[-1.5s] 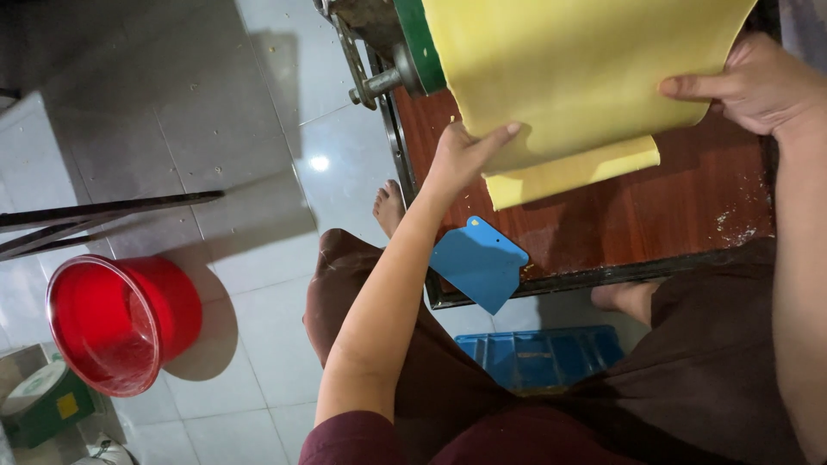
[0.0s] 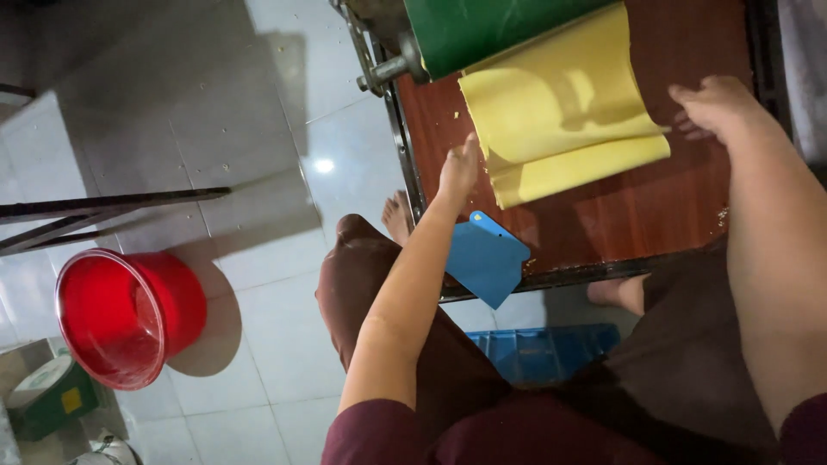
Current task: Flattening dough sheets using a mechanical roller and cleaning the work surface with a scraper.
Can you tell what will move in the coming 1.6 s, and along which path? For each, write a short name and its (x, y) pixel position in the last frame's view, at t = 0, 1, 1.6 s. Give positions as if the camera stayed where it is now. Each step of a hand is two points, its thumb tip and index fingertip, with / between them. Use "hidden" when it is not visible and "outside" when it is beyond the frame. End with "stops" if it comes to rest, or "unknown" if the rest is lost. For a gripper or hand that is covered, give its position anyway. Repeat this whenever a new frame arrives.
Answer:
yellow dough sheet: (558, 110) hidden (558, 278)
left hand: (471, 135)/(476, 168) (493, 142)/(506, 154) (478, 288)/(481, 286)
right hand: (669, 88)/(708, 80) (678, 108)/(690, 101) (649, 281)/(650, 274)

